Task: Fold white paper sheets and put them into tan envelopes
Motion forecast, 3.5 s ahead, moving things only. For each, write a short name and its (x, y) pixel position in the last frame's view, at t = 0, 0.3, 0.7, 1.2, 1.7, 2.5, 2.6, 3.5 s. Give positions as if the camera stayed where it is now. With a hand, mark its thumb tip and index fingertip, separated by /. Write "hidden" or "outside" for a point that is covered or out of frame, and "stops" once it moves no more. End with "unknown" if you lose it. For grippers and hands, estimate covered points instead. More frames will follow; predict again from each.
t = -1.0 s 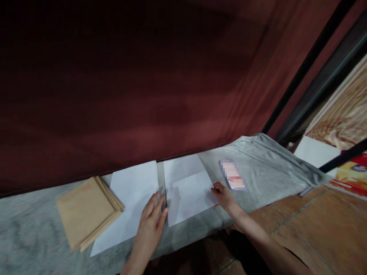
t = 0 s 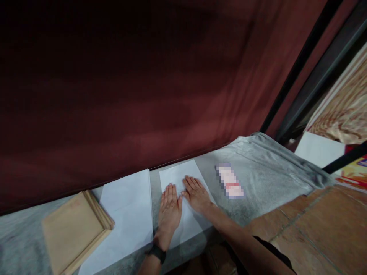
left hand: (179, 199)/(175, 187) (176, 198)/(170, 188) (183, 180)/(183, 170) (179, 194)/(172, 184) (187, 221)/(180, 203) (194, 231)/(188, 209) (187, 228)/(182, 208) (177, 188)/(172, 179)
right hand: (183, 191)/(183, 181) (196, 186)/(199, 176) (184, 179)/(184, 172) (194, 184)/(197, 173) (199, 204)/(200, 188) (201, 204)/(199, 189) (205, 202)/(204, 187) (188, 183)/(189, 173)

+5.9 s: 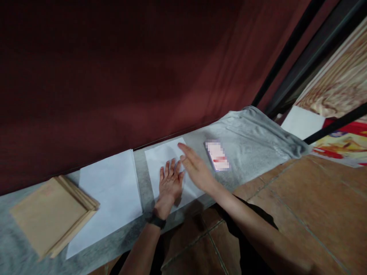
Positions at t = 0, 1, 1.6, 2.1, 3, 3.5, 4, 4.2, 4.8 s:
left hand: (180, 175)/(180, 164) (179, 187)/(177, 172) (180, 202)/(178, 186) (167, 211)/(181, 192) (157, 214)/(169, 196) (160, 198)/(164, 193) (158, 184)/(158, 182) (157, 184)/(156, 182) (155, 187)/(155, 183)

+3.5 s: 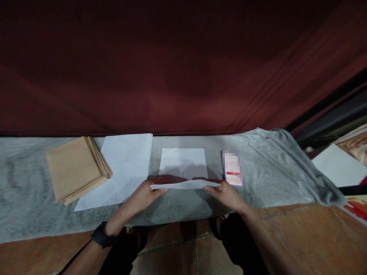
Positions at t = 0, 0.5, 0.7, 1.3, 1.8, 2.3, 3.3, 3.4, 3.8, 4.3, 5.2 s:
white paper sheet: (183, 174) (182, 166) (181, 166) (182, 170) stops
left hand: (167, 189)/(171, 185) (168, 175)/(167, 172) (167, 174)/(165, 172) (164, 177)/(164, 172) (163, 177)/(161, 167) (164, 177)/(168, 167) (190, 177)/(187, 163) (188, 178)/(183, 163) (180, 173)/(174, 161) (182, 172)/(184, 159) (182, 178)/(184, 163)
right hand: (205, 188)/(204, 190) (204, 172)/(202, 174) (203, 171)/(202, 173) (204, 176)/(204, 178) (206, 177)/(205, 179) (184, 178)/(182, 166) (188, 179)/(186, 165) (190, 178)/(190, 165) (197, 173)/(202, 163) (184, 166)/(186, 157) (186, 174)/(189, 161)

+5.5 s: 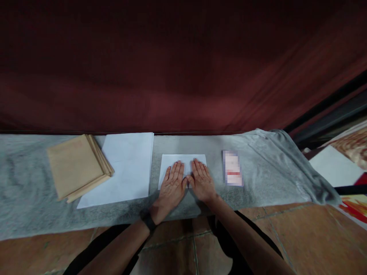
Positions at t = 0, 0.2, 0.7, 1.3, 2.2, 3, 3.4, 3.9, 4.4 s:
left hand: (183, 180)/(184, 165) (181, 180)/(178, 166) (183, 184)/(187, 170) (184, 181)/(184, 168) (185, 169)/(184, 158) (178, 171)/(173, 158) (183, 177)/(180, 164) (183, 177)/(182, 163) (188, 179)/(191, 165)
right hand: (189, 176)/(192, 163) (193, 177)/(197, 163) (186, 185)/(186, 169) (189, 186)/(191, 172) (188, 169)/(190, 158) (194, 168)/(198, 157) (189, 173)/(194, 161) (192, 176)/(193, 163) (187, 169)/(187, 160)

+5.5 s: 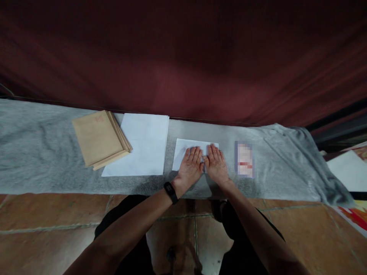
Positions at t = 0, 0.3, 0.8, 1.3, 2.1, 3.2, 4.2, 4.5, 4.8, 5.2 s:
left hand: (202, 164)/(201, 152) (197, 161)/(195, 148) (196, 158)/(196, 146) (193, 154)/(189, 142) (197, 164)/(197, 151) (197, 161)/(199, 149) (192, 156)/(189, 144) (198, 162)/(197, 150) (192, 161)/(191, 148) (188, 161)/(185, 148)
right hand: (205, 158)/(208, 147) (205, 159)/(210, 148) (203, 157)/(205, 146) (204, 157)/(211, 146) (200, 163)/(203, 151) (201, 158)/(202, 148) (205, 159)/(209, 147) (200, 163)/(202, 151) (203, 163)/(208, 151) (209, 164)/(213, 152)

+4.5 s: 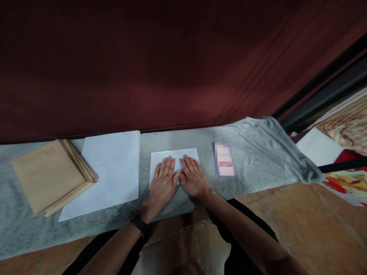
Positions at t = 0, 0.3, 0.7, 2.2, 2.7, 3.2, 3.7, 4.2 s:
left hand: (177, 174)/(175, 161) (171, 174)/(168, 160) (166, 175)/(161, 161) (168, 166)/(162, 154) (180, 179)/(181, 164) (182, 181)/(180, 166) (182, 180)/(180, 166) (171, 173)/(167, 159)
right hand: (180, 174)/(181, 161) (183, 174)/(186, 159) (190, 173)/(192, 159) (187, 165)/(194, 152) (182, 175)/(182, 162) (187, 175)/(189, 160) (188, 175)/(189, 159) (185, 175)/(189, 160)

